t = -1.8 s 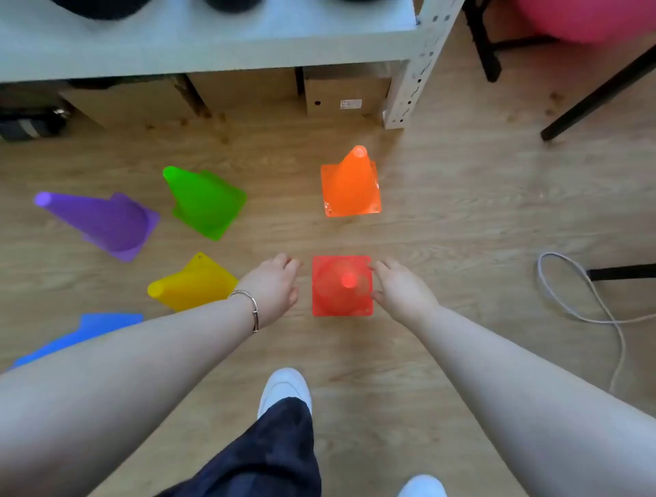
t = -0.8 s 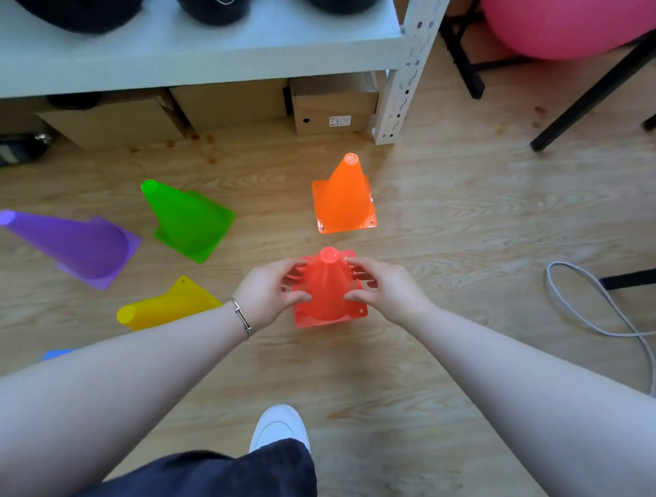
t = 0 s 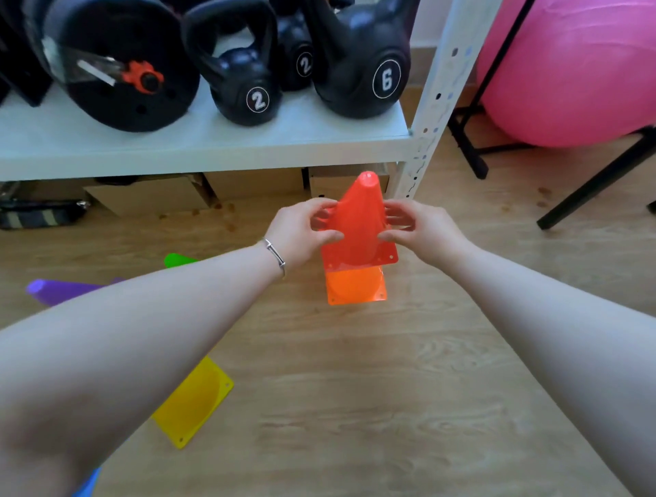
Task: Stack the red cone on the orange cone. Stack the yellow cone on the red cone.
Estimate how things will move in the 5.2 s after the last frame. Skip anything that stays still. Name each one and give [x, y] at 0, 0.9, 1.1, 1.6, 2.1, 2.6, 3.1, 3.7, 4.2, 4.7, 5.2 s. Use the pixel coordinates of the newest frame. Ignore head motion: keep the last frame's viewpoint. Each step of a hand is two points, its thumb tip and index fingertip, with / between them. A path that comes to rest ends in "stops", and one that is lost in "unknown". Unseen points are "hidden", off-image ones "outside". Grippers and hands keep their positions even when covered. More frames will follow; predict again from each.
red cone: [360, 225] [354, 268] [354, 270] [349, 280] [349, 280] [342, 282] stops
yellow cone: [193, 402] [193, 402] [193, 402] [193, 402] [193, 402] [193, 402] [193, 402] [193, 402] [167, 398] [186, 389] [244, 298]
left hand: [343, 237]/[338, 204] [339, 278]/[338, 250] [340, 282]/[338, 251] [337, 292]/[331, 263] [335, 291]/[329, 260] [292, 255]/[281, 225] [123, 283]/[94, 232] [107, 427]/[82, 382] [161, 421]/[148, 385] [173, 408]/[163, 373] [232, 315]/[217, 280]
right hand: [378, 240]/[379, 203] [369, 279]/[369, 248] [367, 282]/[369, 251] [362, 291]/[362, 255] [363, 290]/[363, 256] [358, 220]/[365, 201] [254, 263]/[259, 222] [193, 359]/[171, 328] [193, 399]/[182, 358] [206, 393]/[204, 351] [263, 309]/[269, 265]

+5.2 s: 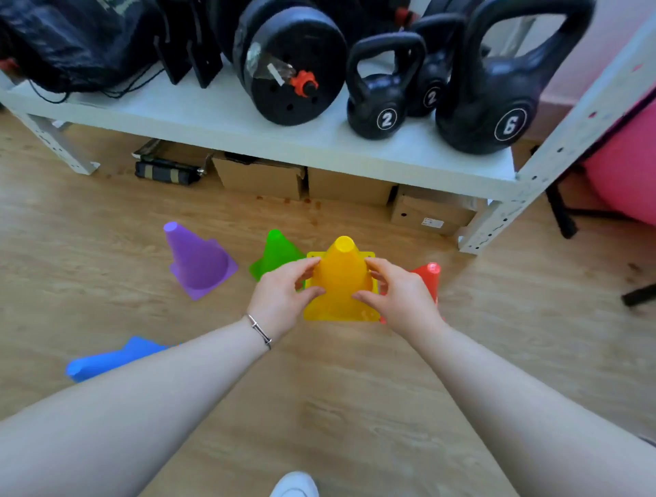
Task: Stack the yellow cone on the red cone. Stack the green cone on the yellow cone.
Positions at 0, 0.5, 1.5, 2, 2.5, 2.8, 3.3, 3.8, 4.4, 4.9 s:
yellow cone: [341, 281] [436, 240] [417, 297] [422, 295] [414, 294] stops
green cone: [277, 254] [277, 254] [277, 254] [277, 254] [277, 254] [277, 254] [277, 254] [285, 266] [287, 253] [355, 234]
left hand: [323, 293]/[317, 260] [419, 245]/[419, 216] [407, 300]/[407, 273] [409, 294]/[409, 266] [362, 264]/[346, 231] [305, 256]/[289, 209] [258, 276]/[246, 243] [269, 274]/[264, 247] [274, 260]/[272, 234] [338, 241]/[337, 209]
right hand: [352, 296]/[363, 261] [448, 255]/[459, 225] [426, 309]/[437, 284] [425, 298]/[440, 269] [416, 258]/[428, 215] [376, 245]/[389, 198] [319, 262]/[327, 229] [295, 269]/[304, 247] [298, 258]/[304, 230] [368, 243]/[373, 207]

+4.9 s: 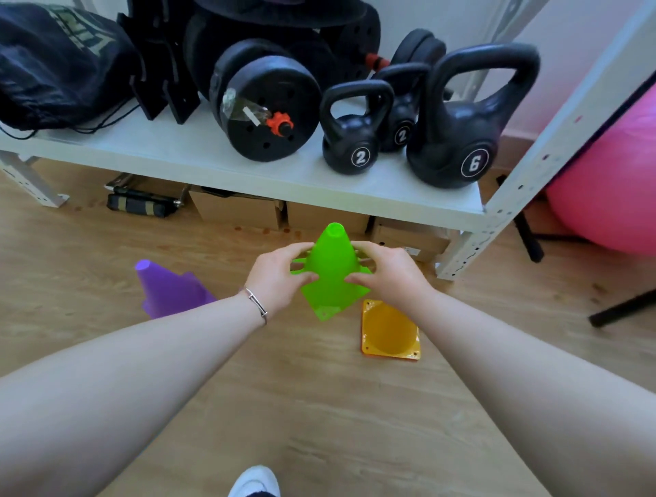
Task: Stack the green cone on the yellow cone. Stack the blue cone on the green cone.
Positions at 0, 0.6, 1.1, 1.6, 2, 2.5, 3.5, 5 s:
green cone: [332, 271] [428, 277] [408, 312] [401, 324] [401, 326] [388, 329] stops
blue cone: [104, 441] [104, 441] [104, 441] [104, 441] [104, 441] [104, 441] [104, 441] [142, 380]
left hand: [316, 278]/[314, 245] [410, 280]/[411, 250] [391, 314]/[397, 287] [386, 324]/[392, 298] [389, 325]/[390, 301] [326, 300]/[321, 263] outside [129, 391]/[127, 357]
right hand: [346, 280]/[349, 243] [439, 288]/[448, 255] [418, 320]/[422, 291] [412, 330]/[416, 304] [407, 335]/[416, 309] [381, 308]/[390, 273] [96, 392]/[88, 342] [172, 373]/[161, 341]

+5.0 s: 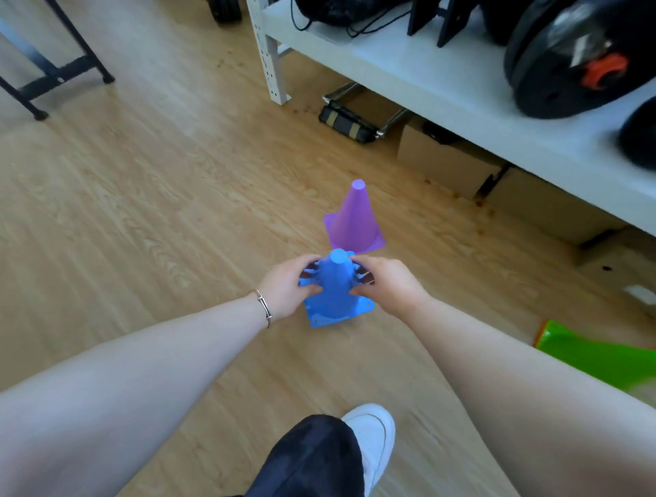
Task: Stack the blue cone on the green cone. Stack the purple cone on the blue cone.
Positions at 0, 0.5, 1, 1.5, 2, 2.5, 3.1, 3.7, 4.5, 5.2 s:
blue cone: [337, 288] [537, 261] outside outside [651, 387] [650, 388] outside stops
left hand: [317, 290]/[321, 260] [492, 253]/[509, 218] outside [653, 350]/outside [599, 366]/[620, 345] [593, 369]/[611, 345] [551, 349]/[573, 322] [451, 262]/[459, 217] [333, 230]/[326, 194] [350, 225]/[345, 208]
right hand: [354, 294]/[351, 260] [535, 274]/[544, 237] outside outside [638, 401]/[651, 373] [631, 400]/[645, 377] [638, 371]/outside [529, 294]/[559, 269] [393, 223]/[406, 192] [371, 223]/[371, 201]

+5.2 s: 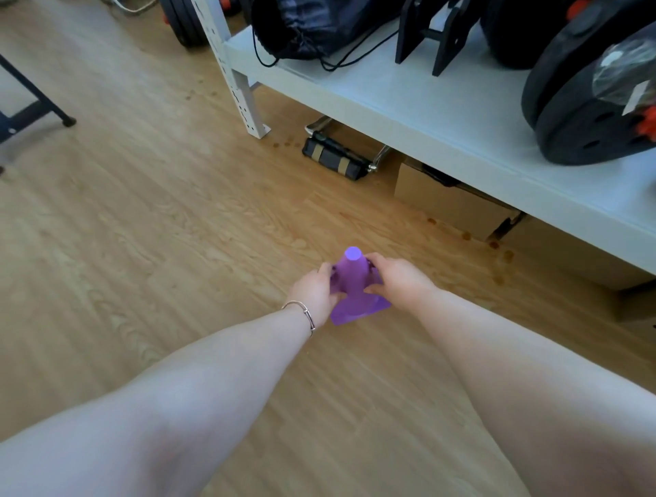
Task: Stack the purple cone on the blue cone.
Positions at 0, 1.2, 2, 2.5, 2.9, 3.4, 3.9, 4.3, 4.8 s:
purple cone: [355, 287] outside outside outside outside [655, 470] [633, 458] [630, 464] [641, 466]
left hand: [342, 294]/[334, 272] outside outside outside outside [603, 466]/[593, 401] [574, 419]/[573, 418] [588, 433]/[575, 417] [600, 431]/[595, 414]
right hand: [366, 291]/[365, 260] outside outside outside outside outside outside outside outside

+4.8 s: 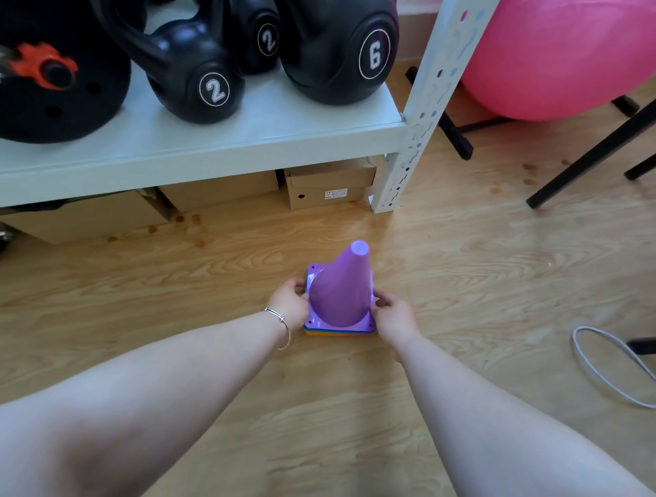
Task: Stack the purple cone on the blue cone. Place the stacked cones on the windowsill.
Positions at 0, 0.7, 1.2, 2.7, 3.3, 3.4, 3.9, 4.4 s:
purple cone: [342, 290] [357, 261] [560, 177] hidden hidden hidden hidden hidden
left hand: [308, 293]/[306, 283] [310, 269]/[312, 247] [425, 270]/[393, 182] unknown
right hand: [372, 307]/[368, 291] [395, 283]/[388, 258] outside unknown

